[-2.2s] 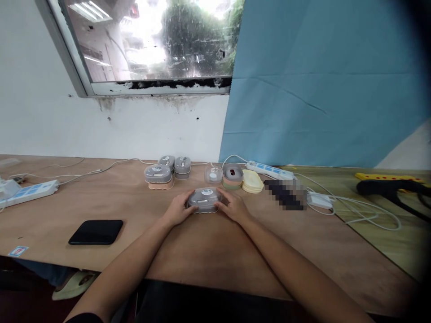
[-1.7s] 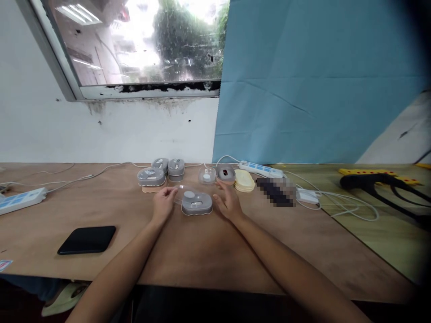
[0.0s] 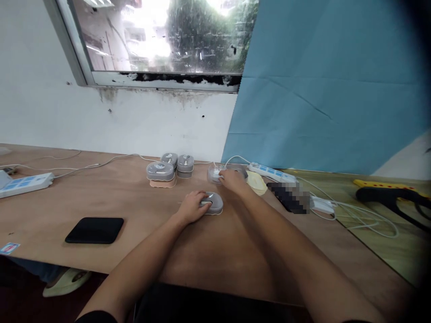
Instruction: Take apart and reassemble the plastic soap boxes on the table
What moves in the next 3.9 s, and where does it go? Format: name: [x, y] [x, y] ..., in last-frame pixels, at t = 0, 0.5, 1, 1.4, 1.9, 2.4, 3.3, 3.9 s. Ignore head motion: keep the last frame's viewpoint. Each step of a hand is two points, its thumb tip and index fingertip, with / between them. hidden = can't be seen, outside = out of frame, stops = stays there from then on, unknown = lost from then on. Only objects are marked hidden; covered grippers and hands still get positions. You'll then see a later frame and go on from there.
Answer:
gray slotted soap tray: [212, 203] [212, 202] [211, 202] [207, 197] [203, 187] [213, 178] [202, 187] [214, 202]
cream soap box base: [213, 213] [213, 213] [213, 213] [211, 206] [209, 197] [207, 189] [209, 199] [219, 204]
left hand: [210, 204]/[210, 198] [210, 204]/[210, 198] [211, 210]/[205, 192] [208, 210]/[199, 183] [211, 199]/[201, 181] [203, 190]/[199, 185] [209, 197]/[199, 190] [216, 203]/[215, 188]
right hand: [220, 177]/[221, 177] [221, 176]/[222, 177] [217, 184]/[216, 178] [213, 208]/[211, 192] [213, 197]/[211, 196] [220, 193]/[217, 189] [217, 193]/[219, 198] [217, 195]/[219, 196]

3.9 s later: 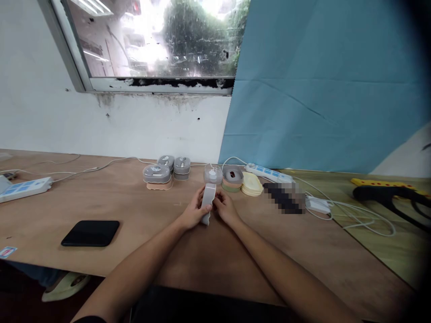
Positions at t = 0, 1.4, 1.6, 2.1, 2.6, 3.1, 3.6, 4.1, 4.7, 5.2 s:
gray slotted soap tray: [207, 203] [191, 198] [193, 195] [195, 196] [197, 196] [198, 196] [197, 194] [234, 167] [231, 169] [235, 166]
cream soap box base: [212, 205] [199, 190] [242, 167] [255, 177] [252, 177] stops
left hand: [210, 204]/[210, 189] [184, 185]/[196, 187] [185, 185]/[196, 189] [188, 186]/[197, 189] [191, 187]/[200, 190] [191, 186]/[202, 190] [184, 185]/[202, 187] [186, 186]/[200, 188] stops
right hand: [212, 196]/[214, 197] [215, 202]/[212, 200] [248, 186]/[244, 183] [262, 189]/[258, 184] [260, 190]/[255, 186] [262, 187]/[259, 183] [207, 213]/[204, 205] [235, 177]/[233, 175] [232, 179]/[235, 177] [232, 178]/[237, 181]

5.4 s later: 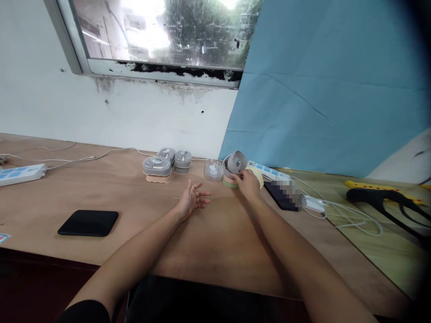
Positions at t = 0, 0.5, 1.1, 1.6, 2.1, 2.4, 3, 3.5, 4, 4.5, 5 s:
clear soap box lid: [157, 162] [157, 162] [157, 162] [157, 162] [157, 162] [157, 162] [157, 162] [159, 161] [202, 181] [204, 186] [205, 187]
gray slotted soap tray: [158, 169] [158, 169] [158, 169] [158, 169] [158, 169] [158, 169] [158, 169] [160, 166] [203, 187] [204, 191] [204, 192]
left hand: [188, 180]/[202, 184] [189, 180]/[203, 184] [189, 180]/[203, 184] [189, 180]/[203, 184] [193, 182]/[205, 186] [203, 191]/[200, 182] [172, 174]/[152, 159] [171, 173]/[154, 161] [203, 202]/[199, 177] [203, 205]/[199, 178] [203, 206]/[201, 179]
right hand: [233, 174]/[237, 176] [233, 175]/[238, 177] [238, 171]/[238, 169] [239, 173]/[239, 173] [240, 173]/[242, 166] [240, 179]/[241, 172] [210, 198]/[209, 201] [211, 197]/[209, 196] [209, 201]/[214, 180] stops

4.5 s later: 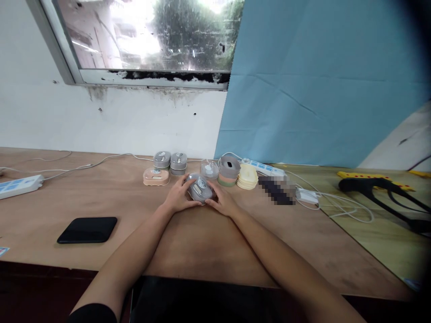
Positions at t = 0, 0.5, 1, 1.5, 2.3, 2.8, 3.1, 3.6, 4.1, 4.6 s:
clear soap box lid: [200, 186] [201, 187] [203, 189] [202, 186] [207, 168] [207, 168] [210, 166] stops
cream soap box base: hidden hidden hidden hidden [205, 206] [205, 206] [204, 206] [201, 200] [197, 195] [193, 189]
left hand: [200, 205]/[195, 179] [201, 206]/[197, 179] [200, 209]/[196, 178] [201, 209]/[195, 177] [200, 209]/[193, 177] [200, 208]/[193, 178] [200, 208]/[193, 177] [198, 203]/[190, 174] [197, 196]/[183, 174] [198, 189]/[196, 181]
right hand: [207, 201]/[207, 181] [206, 201]/[208, 181] [209, 196]/[211, 180] [206, 199]/[209, 180] [208, 170]/[201, 162] [207, 171]/[205, 166] [203, 181]/[200, 175] [204, 197]/[203, 192] [204, 197]/[206, 192] [202, 200]/[203, 194]

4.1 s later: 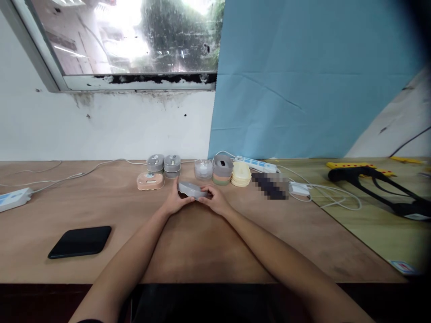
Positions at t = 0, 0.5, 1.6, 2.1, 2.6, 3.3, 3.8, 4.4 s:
gray slotted soap tray: [192, 190] [191, 188] [193, 178] [195, 176] [223, 151] [222, 160] stops
cream soap box base: [191, 196] [187, 191] [184, 186] [186, 187] [187, 188] [188, 188] [188, 188] [181, 186]
left hand: [192, 198]/[178, 177] [192, 191]/[190, 182] [190, 187]/[182, 177] [191, 190]/[185, 176] [194, 194]/[184, 176] [195, 195]/[184, 176] [195, 195]/[183, 176] [190, 194]/[173, 174]
right hand: [199, 198]/[201, 193] [197, 202]/[198, 195] [205, 191]/[201, 178] [204, 191]/[201, 177] [224, 169]/[225, 166] [226, 165]/[228, 159] [228, 163]/[235, 156] [190, 207]/[191, 188]

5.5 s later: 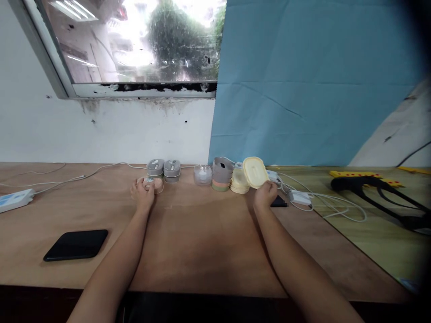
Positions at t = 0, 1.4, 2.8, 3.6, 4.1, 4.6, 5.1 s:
cream soap box base: [255, 172] [241, 174] stops
pink soap box: [153, 187] [177, 192] [193, 207] [194, 204] [194, 204] [194, 203] [190, 195]
clear soap box lid: [150, 181] [178, 187] [193, 196] [201, 175] [201, 174] stops
left hand: [152, 183]/[143, 179] [184, 196]/[180, 186] [184, 195]/[184, 188] [178, 190]/[180, 187] [182, 193]/[184, 192] [192, 212]/[187, 191] [188, 199]/[179, 184]
right hand: [269, 181]/[262, 179] [242, 183]/[241, 180] [205, 200]/[201, 188] [204, 179]/[200, 174] [203, 175]/[199, 175] [202, 181]/[199, 175] [202, 205]/[203, 188]

